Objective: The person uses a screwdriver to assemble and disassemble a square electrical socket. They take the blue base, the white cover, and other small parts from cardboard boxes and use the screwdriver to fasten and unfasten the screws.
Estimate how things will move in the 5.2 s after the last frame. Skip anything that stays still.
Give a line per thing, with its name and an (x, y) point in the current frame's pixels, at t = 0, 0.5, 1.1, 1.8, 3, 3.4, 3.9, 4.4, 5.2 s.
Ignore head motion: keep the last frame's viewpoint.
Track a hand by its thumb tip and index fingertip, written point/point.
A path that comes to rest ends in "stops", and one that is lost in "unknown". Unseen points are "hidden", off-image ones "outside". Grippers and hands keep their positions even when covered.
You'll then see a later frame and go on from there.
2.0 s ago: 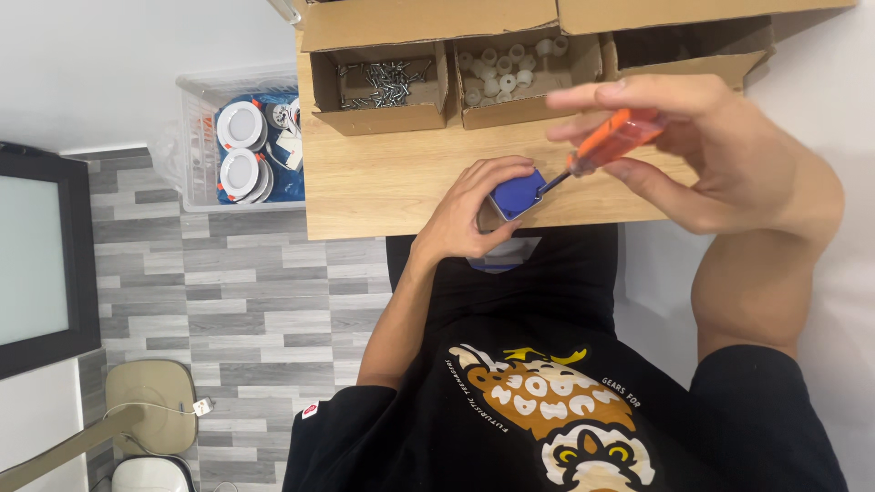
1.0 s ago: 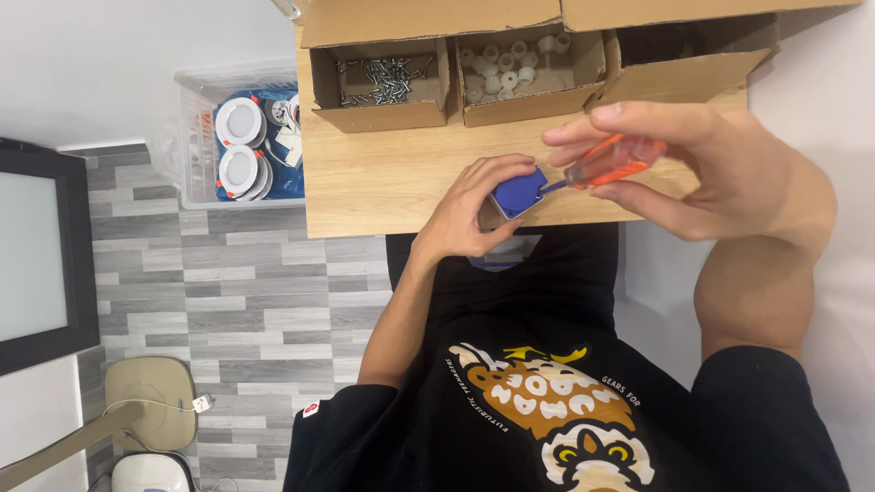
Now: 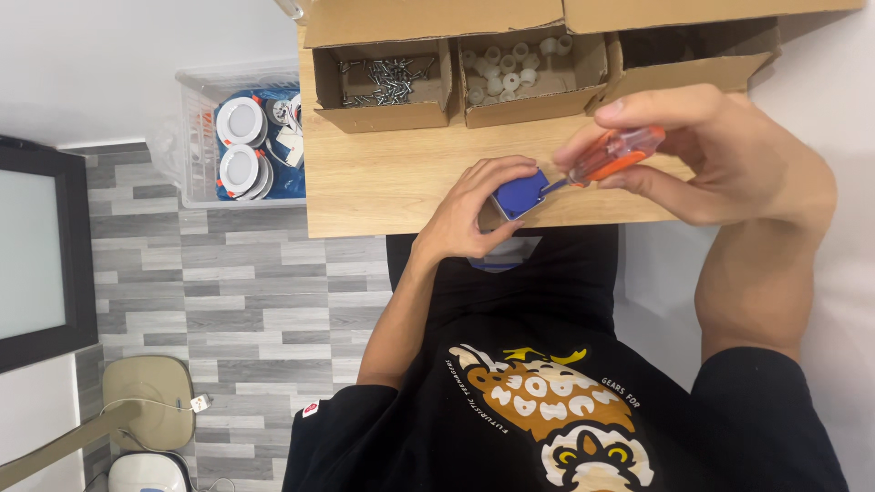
orange-handled screwdriver: (604, 157) (593, 146) (539, 73) (441, 56) (702, 173) (706, 174) (742, 140) (714, 130) (644, 110)
small metal screw: hidden hidden hidden hidden (485, 158) (490, 161) (556, 199) (562, 197) (553, 186)
left hand: (519, 220)/(536, 173) (531, 225)/(532, 170) (516, 226)/(521, 174) (520, 228)/(521, 173) (492, 164)/(488, 148) (493, 167)/(491, 153) (525, 218)/(537, 188) (519, 204)/(538, 172) (532, 209)/(528, 146)
right hand: (616, 172)/(601, 115) (562, 181)/(614, 93) (557, 66)/(625, 39) (439, 70)/(441, 33) (750, 183)/(860, 153) (753, 184)/(863, 150) (785, 128)/(768, 98) (716, 130)/(820, 41) (638, 126)/(689, 20)

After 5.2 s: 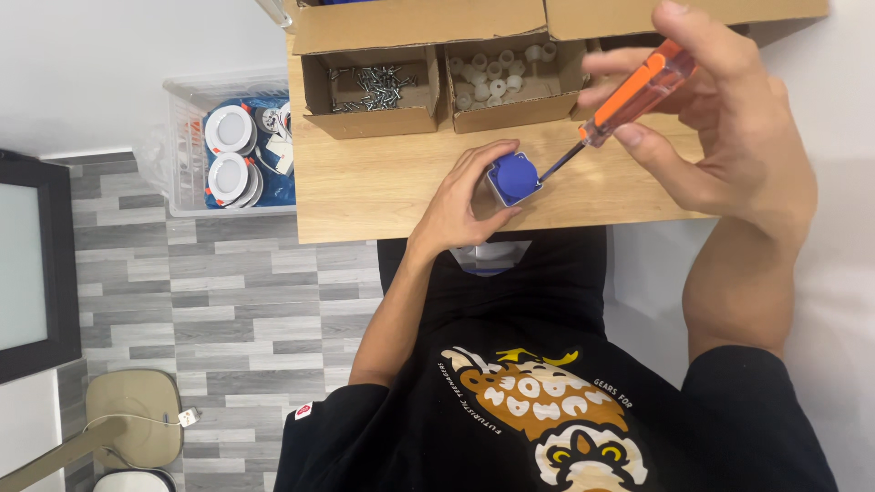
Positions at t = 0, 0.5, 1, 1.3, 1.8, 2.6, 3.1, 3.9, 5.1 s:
orange-handled screwdriver: (623, 107) (627, 106) (622, 121) (628, 123) (620, 127) (617, 141) (616, 128) (618, 137) (601, 136)
right hand: (619, 122)/(662, 19) (561, 121)/(656, 31) (587, 148)/(643, 46) (562, 129)/(653, 55) (621, 156)/(628, 69) (616, 159)/(619, 77) (546, 138)/(633, 58) (544, 160)/(618, 75) (543, 159)/(597, 84)

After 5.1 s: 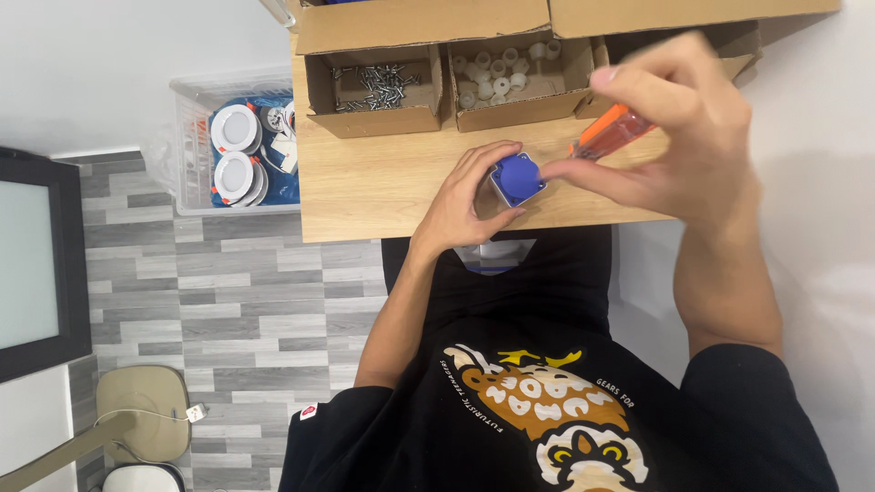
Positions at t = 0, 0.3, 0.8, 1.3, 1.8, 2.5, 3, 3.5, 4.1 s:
orange-handled screwdriver: (606, 135) (605, 147) (614, 138) (603, 146) (602, 116) (624, 75) (451, 67) (479, 68) (539, 114)
small metal screw: hidden hidden hidden hidden hidden hidden hidden (372, 69) (390, 86)
left hand: (526, 211)/(518, 149) (525, 211)/(519, 149) (526, 211)/(520, 148) (526, 211)/(520, 149) (530, 214)/(518, 152) (529, 219)/(509, 155) (526, 219)/(504, 154) (523, 217)/(503, 152) (413, 138)/(390, 118)
right hand: (546, 159)/(601, 83) (607, 166)/(607, 98) (533, 162)/(619, 79) (610, 160)/(607, 106) (562, 145)/(608, 62) (654, 67)/(736, 19) (453, 77)/(467, 47) (483, 78)/(506, 51) (559, 129)/(604, 124)

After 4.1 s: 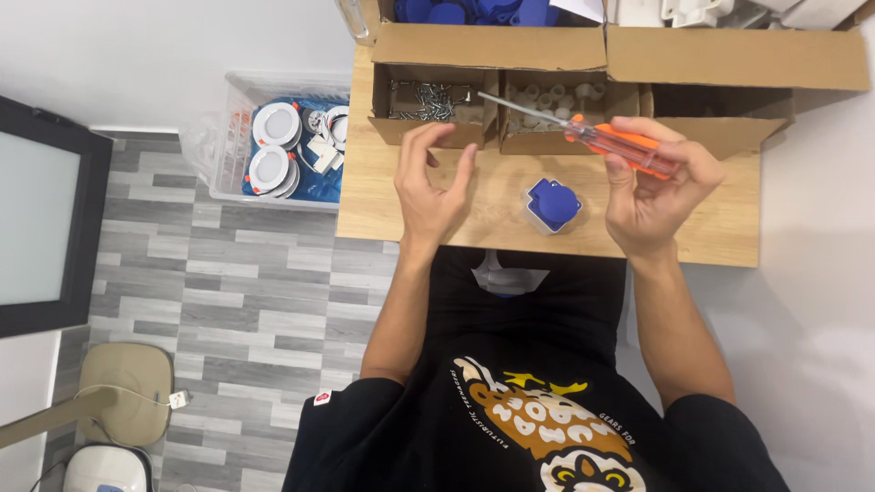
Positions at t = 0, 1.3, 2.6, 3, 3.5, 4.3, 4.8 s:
orange-handled screwdriver: (602, 138) (681, 185) (752, 177) (785, 174) (736, 160) (693, 160) (694, 183)
small metal screw: (469, 96) (494, 144) (557, 193) (607, 216) (603, 210) stops
left hand: (471, 148)/(454, 126) (490, 151)/(488, 143) (553, 209)/(552, 189) (538, 232)/(576, 210) (562, 246)/(571, 190) (550, 246)/(571, 192) (549, 247)/(570, 193)
right hand: (617, 154)/(662, 153) (735, 200)/(790, 192) (831, 170)/outside (835, 161)/outside (753, 155)/(823, 96) (638, 166)/(724, 99) (702, 201)/(706, 135)

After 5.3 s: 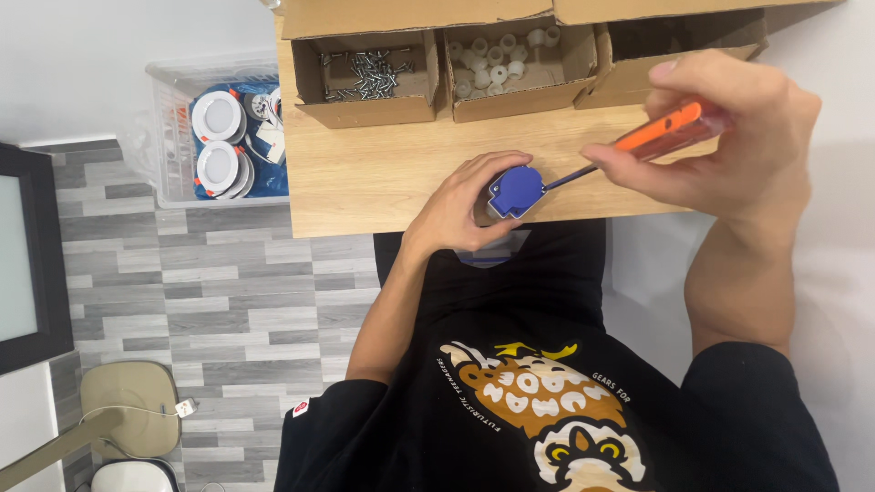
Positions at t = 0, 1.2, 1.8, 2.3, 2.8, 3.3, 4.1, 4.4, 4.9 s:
orange-handled screwdriver: (647, 141) (642, 162) (640, 165) (638, 173) (638, 152) (633, 151) (630, 172) (633, 155) (625, 171)
right hand: (583, 147)/(668, 72) (660, 176)/(647, 113) (567, 194)/(661, 109) (657, 188)/(636, 143) (571, 186)/(653, 94) (614, 174)/(645, 97) (661, 177)/(632, 138) (591, 170)/(642, 99) (646, 181)/(621, 124)

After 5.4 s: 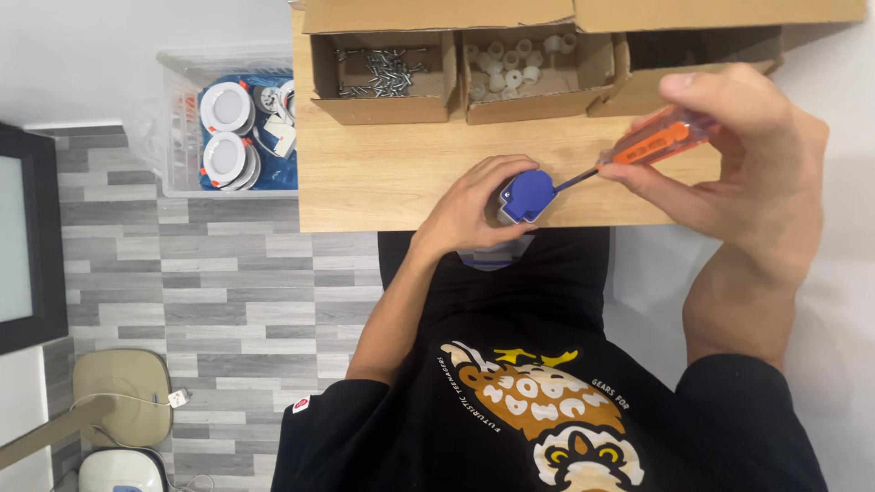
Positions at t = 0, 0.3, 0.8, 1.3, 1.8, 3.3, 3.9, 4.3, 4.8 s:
orange-handled screwdriver: (643, 148) (644, 144) (544, 69) (457, 50) (538, 82) (658, 191) (655, 189) (656, 185) (726, 193)
small metal screw: hidden hidden hidden hidden (380, 67) (479, 162) (480, 167) (485, 180) (527, 238)
left hand: (536, 230)/(537, 168) (533, 230)/(532, 167) (529, 229)/(528, 167) (529, 231)/(526, 168) (524, 223)/(519, 162) (473, 169)/(470, 162) (479, 177)/(477, 170) (486, 189)/(482, 181) (512, 228)/(525, 188)
right hand: (606, 170)/(680, 88) (612, 148)/(703, 67) (551, 75)/(606, 61) (453, 63)/(468, 34) (550, 85)/(608, 69) (697, 194)/(755, 190) (693, 187)/(745, 185) (697, 180)/(747, 171) (776, 179)/(870, 136)

